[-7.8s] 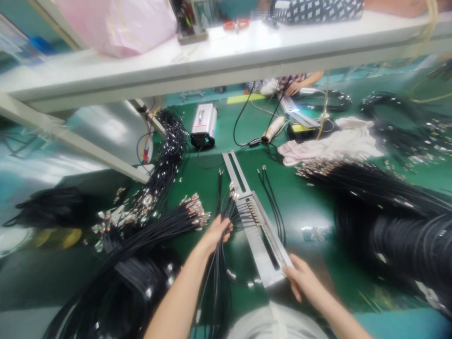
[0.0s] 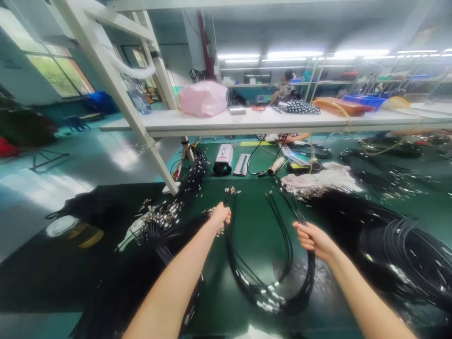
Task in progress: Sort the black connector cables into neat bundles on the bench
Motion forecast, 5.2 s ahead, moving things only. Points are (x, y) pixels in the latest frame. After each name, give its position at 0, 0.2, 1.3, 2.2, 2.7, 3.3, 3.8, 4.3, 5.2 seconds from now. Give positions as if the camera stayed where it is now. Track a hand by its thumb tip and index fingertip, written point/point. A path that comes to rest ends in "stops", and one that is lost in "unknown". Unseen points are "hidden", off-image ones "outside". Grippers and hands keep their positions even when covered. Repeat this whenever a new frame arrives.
thick bundle of black connector cables: (272, 303) (263, 295) (259, 274) (260, 281) (259, 283) (274, 257) (289, 266) (260, 286) (255, 274)
left hand: (231, 205)/(231, 206) (235, 199)/(231, 198) (238, 251)/(241, 243) (232, 258)/(237, 248) (230, 258)/(236, 251) (230, 260)/(236, 255) (244, 228)/(247, 230) (251, 217)/(251, 220) (253, 220)/(254, 216)
right hand: (298, 225)/(296, 226) (288, 221)/(285, 221) (249, 244)/(250, 248) (242, 259)/(242, 256) (240, 263)/(240, 263) (273, 226)/(274, 229) (285, 272)/(275, 262) (261, 277)/(257, 272) (263, 212)/(256, 198)

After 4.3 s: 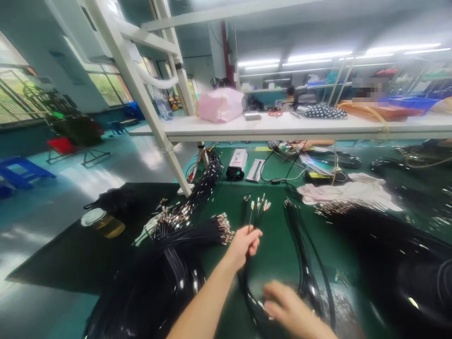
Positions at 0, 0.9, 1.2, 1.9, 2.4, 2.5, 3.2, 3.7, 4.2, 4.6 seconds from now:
thick bundle of black connector cables: (265, 315) (258, 302) (255, 302) (254, 304) (250, 314) (255, 318) (262, 316) (263, 320) (262, 324) (262, 326)
left hand: (259, 231)/(259, 234) (260, 236)/(263, 231) (259, 235)/(258, 236) (260, 235)/(264, 245) (270, 240)/(274, 247) (275, 240)/(280, 248) (280, 221)/(285, 230) (285, 220)/(282, 223) (283, 216)/(281, 224) (286, 228)/(283, 227)
right hand: (267, 301)/(262, 294) (272, 228)/(265, 211) (262, 224)/(259, 211) (257, 224)/(256, 228) (277, 194)/(267, 185) (268, 193)/(255, 192) (260, 208)/(252, 209) (265, 206)/(251, 204) (258, 194)/(249, 192) (253, 212)/(243, 203)

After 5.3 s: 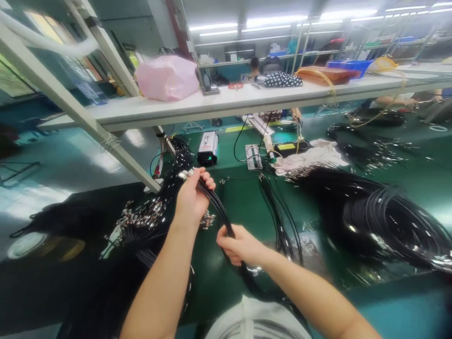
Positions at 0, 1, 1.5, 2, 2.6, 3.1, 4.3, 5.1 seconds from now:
thick bundle of black connector cables: (247, 278) (268, 326) outside outside outside outside hidden hidden
thin bundle of black connector cables: (272, 264) (272, 264) (272, 264) (272, 264) (272, 264) (272, 264) (234, 276) outside
right hand: (217, 241)/(222, 241) (280, 212)/(277, 214) (269, 214)/(271, 214) (299, 204)/(297, 203) (123, 258)/(124, 257) (147, 275)/(146, 261) (234, 257)/(230, 256) (212, 207)/(214, 193)

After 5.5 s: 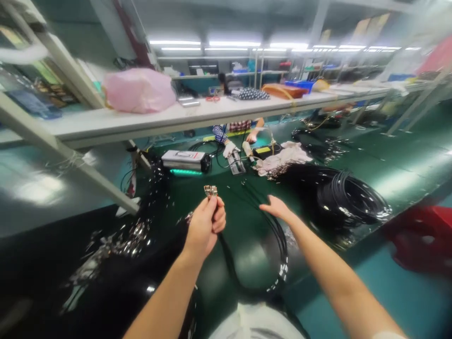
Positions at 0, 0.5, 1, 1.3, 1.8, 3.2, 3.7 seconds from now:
thin bundle of black connector cables: (263, 292) (262, 294) (226, 303) (206, 317) outside hidden hidden
left hand: (218, 196)/(222, 206) (166, 203)/(172, 210) outside/(12, 198) outside unknown
right hand: (260, 207)/(264, 199) (269, 226)/(269, 224) (244, 221)/(244, 219) (235, 234)/(237, 233) (202, 227)/(200, 229) unknown

